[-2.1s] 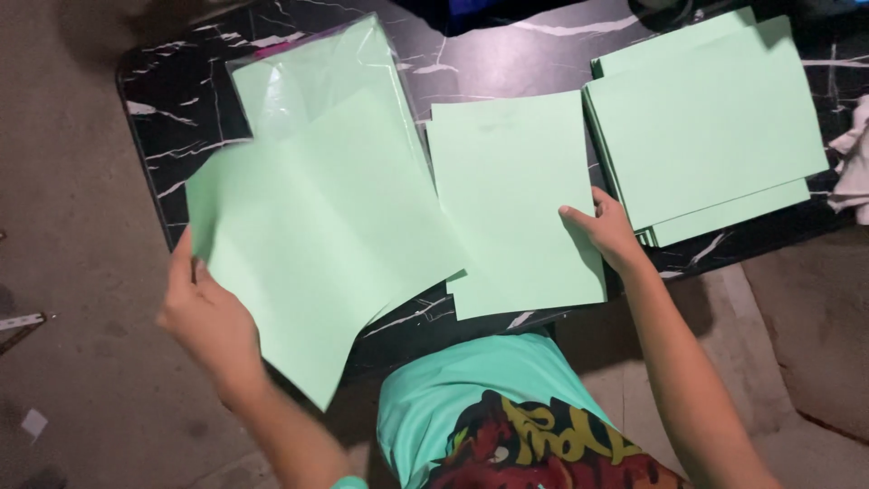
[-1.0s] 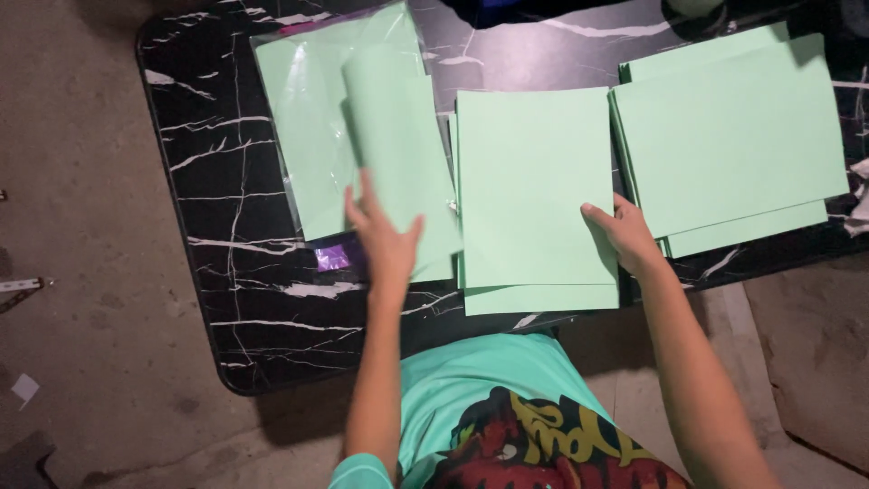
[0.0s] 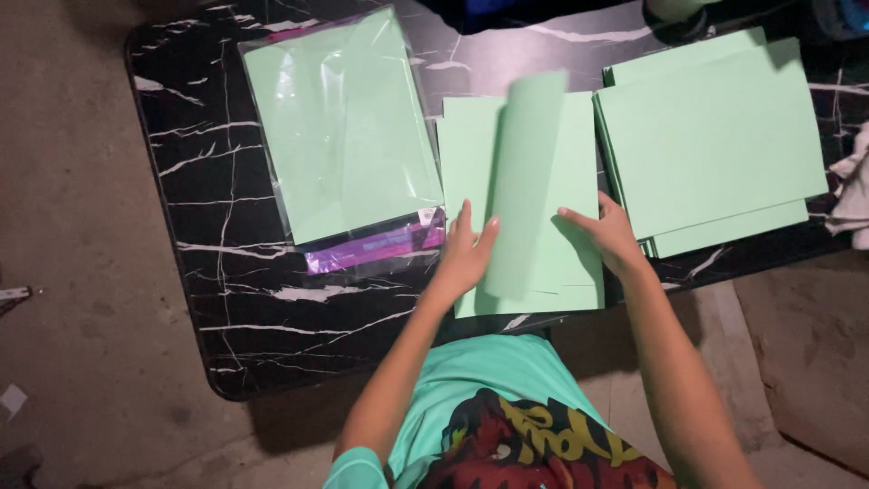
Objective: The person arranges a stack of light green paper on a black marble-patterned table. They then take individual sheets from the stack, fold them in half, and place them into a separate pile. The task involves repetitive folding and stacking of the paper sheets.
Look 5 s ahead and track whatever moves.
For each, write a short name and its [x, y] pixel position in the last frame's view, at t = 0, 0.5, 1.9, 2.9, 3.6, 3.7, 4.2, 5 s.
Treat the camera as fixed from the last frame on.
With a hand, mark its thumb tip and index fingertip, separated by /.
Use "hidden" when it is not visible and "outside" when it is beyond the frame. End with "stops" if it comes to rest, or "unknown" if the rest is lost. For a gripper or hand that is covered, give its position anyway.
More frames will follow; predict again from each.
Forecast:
light green paper sheet: [342, 129] [342, 129] [345, 146] [360, 146] [353, 155] [344, 146] [349, 146] [612, 244]
clear plastic paper package: [345, 140] [345, 140] [323, 156] [356, 146] [355, 151] [347, 144] [349, 131] [349, 131]
left hand: [496, 226]/[463, 201] [326, 251]/[313, 236] [337, 258]/[336, 254] [350, 267]/[357, 239] [362, 261]/[364, 231] [361, 270]/[359, 223] [340, 249]/[340, 224] [553, 245]/[562, 231]
right hand: [560, 210]/[572, 199] [562, 207]/[569, 196] [572, 206]/[573, 196] [580, 209]/[582, 198] [578, 218]/[576, 211] [579, 220]/[575, 212] [574, 217]/[572, 206] [571, 218]/[569, 205]

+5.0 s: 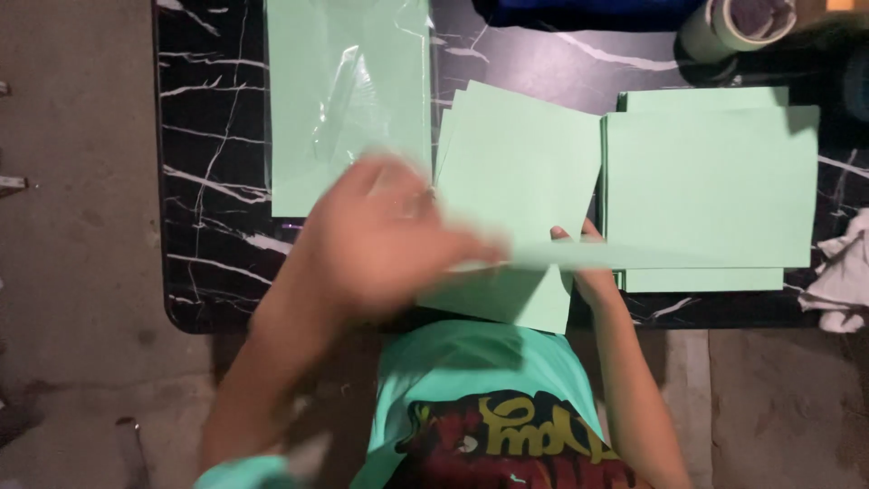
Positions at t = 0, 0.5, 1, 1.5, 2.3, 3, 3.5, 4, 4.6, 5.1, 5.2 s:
light green paper sheet: [543, 258] [509, 220] [510, 198] [509, 200] [509, 202] hidden hidden hidden hidden hidden hidden
light green paper sheet: [350, 102] [350, 102] [350, 102] [345, 104] [336, 277] [517, 209] [512, 204] [512, 205] hidden hidden hidden
light green paper sheet: hidden hidden hidden hidden hidden [350, 124] [349, 114] [355, 142] [508, 262] [479, 223] [449, 225]
left hand: [483, 247]/[489, 235] [511, 147]/[518, 129] [338, 218]/[334, 201] [356, 212]/[358, 198] [358, 303]/[373, 293] [532, 127]/[539, 98] [365, 249]/[342, 204] [367, 243]/[369, 238] [555, 170]/[552, 163] [521, 143]/[527, 117] [463, 146]/[451, 115]
right hand: [556, 232]/[559, 220] [576, 218]/[566, 201] [553, 223]/[553, 209] [553, 224]/[554, 209] [553, 226]/[554, 210] [550, 230]/[551, 211] [558, 229]/[555, 212] [558, 231]/[556, 214] [563, 225]/[555, 212] [551, 228]/[553, 210] [552, 225]/[553, 211]

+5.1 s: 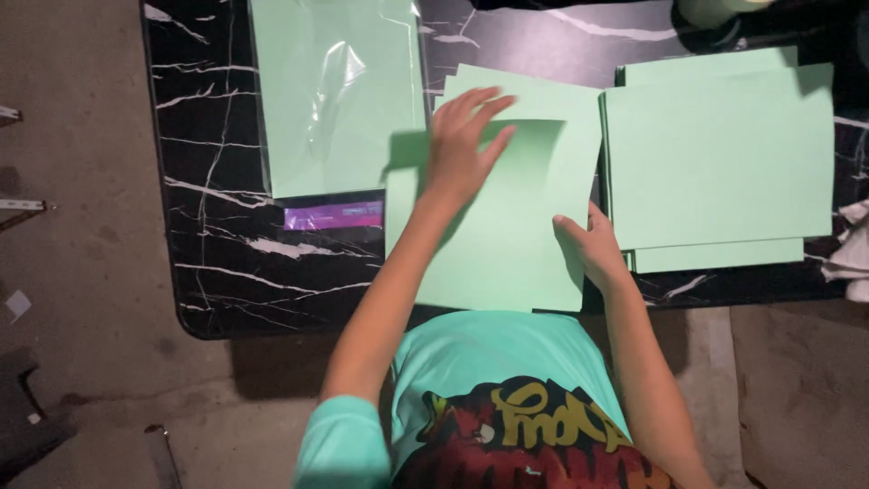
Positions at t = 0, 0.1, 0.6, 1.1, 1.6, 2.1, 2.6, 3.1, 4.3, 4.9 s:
light green paper sheet: [475, 217] [445, 222] [413, 216] [504, 201] stops
left hand: [512, 134]/[515, 107] [454, 142]/[439, 112] [360, 233]/[281, 225] [435, 198]/[407, 168] [345, 223]/[358, 209] [320, 209]/[331, 189] [334, 202]/[331, 175] [318, 195]/[323, 195] [323, 207]/[322, 175] [318, 196]/[321, 199]
right hand: [555, 218]/[556, 200] [556, 215]/[558, 200] [553, 210]/[554, 199] [540, 220]/[554, 201] [547, 217]/[553, 202] [548, 217]/[555, 200] [547, 219]/[554, 201] [555, 213]/[553, 199] [569, 200]/[553, 197] [569, 198]/[553, 195]

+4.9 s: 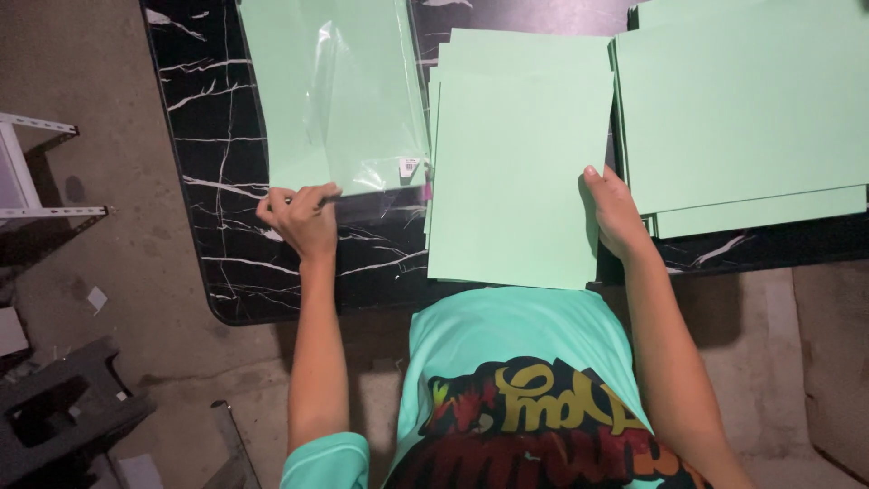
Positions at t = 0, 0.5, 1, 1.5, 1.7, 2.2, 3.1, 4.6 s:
light green paper sheet: [337, 92] [335, 115] [403, 269] [506, 165] [498, 170] [512, 158] [518, 153] hidden
light green paper sheet: hidden hidden hidden [329, 78] [329, 78] [330, 92] [332, 98] [510, 147]
left hand: [330, 183]/[332, 186] [323, 221]/[318, 214] [299, 174]/[298, 171] [488, 72]/[465, 16] [335, 133]/[303, 102] [350, 192]/[348, 179] [350, 187]/[348, 184] [301, 175]/[275, 148]
right hand: [586, 167]/[571, 164] [588, 167]/[572, 160] [593, 166]/[574, 164] [572, 176]/[582, 156] [550, 189]/[578, 158] [570, 172]/[573, 163] [572, 168]/[575, 157] [580, 189]/[577, 169]

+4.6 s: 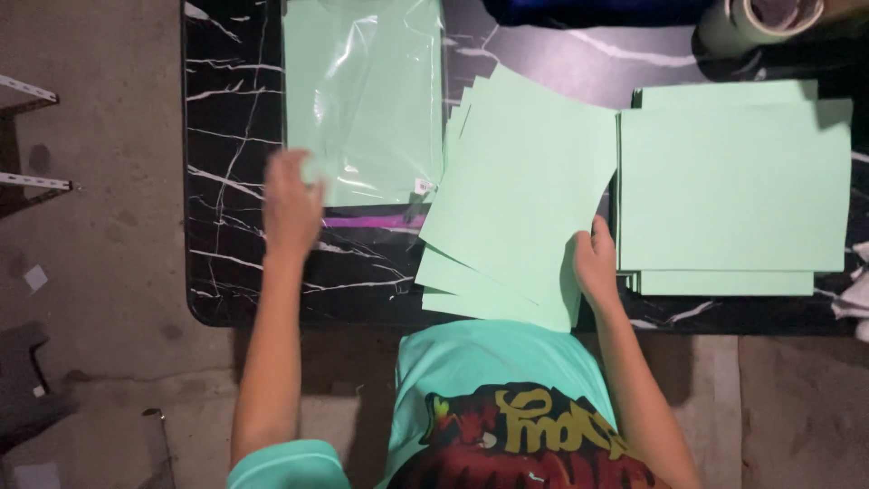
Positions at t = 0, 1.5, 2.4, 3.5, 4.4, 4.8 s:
light green paper sheet: [364, 102] [500, 238] [526, 203] [530, 199] hidden hidden
light green paper sheet: hidden [364, 104] [364, 104] [368, 106] [514, 230] [507, 227]
left hand: [323, 182]/[303, 153] [539, 156]/[532, 157] [341, 203]/[346, 178] [377, 202]/[375, 188] [528, 183]/[538, 180] [540, 129]/[542, 123]
right hand: [580, 235]/[578, 216] [566, 239]/[578, 213] [561, 234]/[582, 214] [565, 232]/[585, 214] stops

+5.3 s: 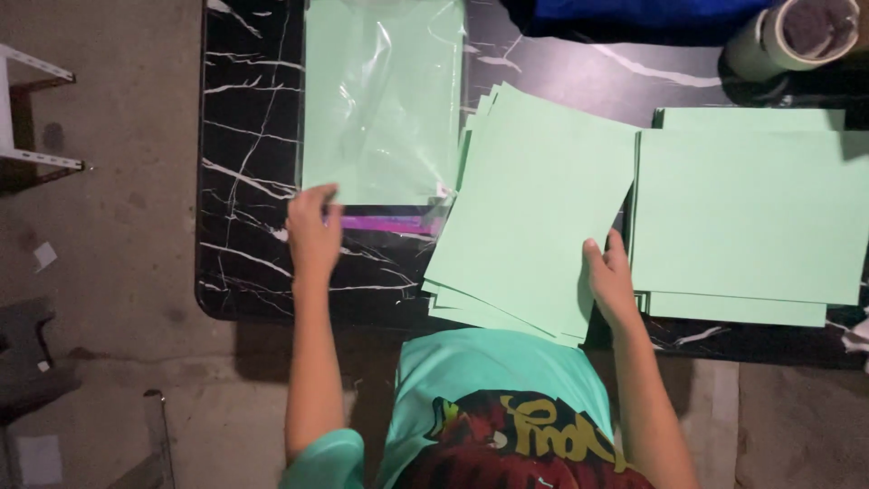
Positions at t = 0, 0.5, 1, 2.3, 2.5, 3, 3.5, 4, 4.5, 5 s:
light green paper sheet: [380, 102] [383, 104] [358, 176] [544, 198] [541, 197] [542, 199] [568, 167] hidden hidden hidden
light green paper sheet: hidden hidden hidden [385, 107] [384, 105] [381, 131] [511, 249] [558, 220] [540, 207] [540, 204]
light green paper sheet: hidden hidden hidden hidden hidden hidden [397, 128] [397, 128] [388, 121] [377, 144]
left hand: [339, 206]/[335, 190] [382, 195]/[383, 187] [280, 184]/[280, 189] [392, 206]/[377, 172] [400, 199]/[402, 173] [367, 216]/[371, 190] [511, 204]/[527, 200] [602, 144]/[609, 110] [327, 179]/[289, 189] [254, 196]/[210, 194]
right hand: [587, 242]/[593, 225] [593, 241]/[593, 226] [596, 239]/[597, 222] [590, 228]/[601, 211] [589, 228]/[599, 212] [592, 230]/[601, 212] [594, 233]/[605, 216] [634, 226]/[604, 220] [599, 234]/[601, 224] [593, 238]/[598, 218]

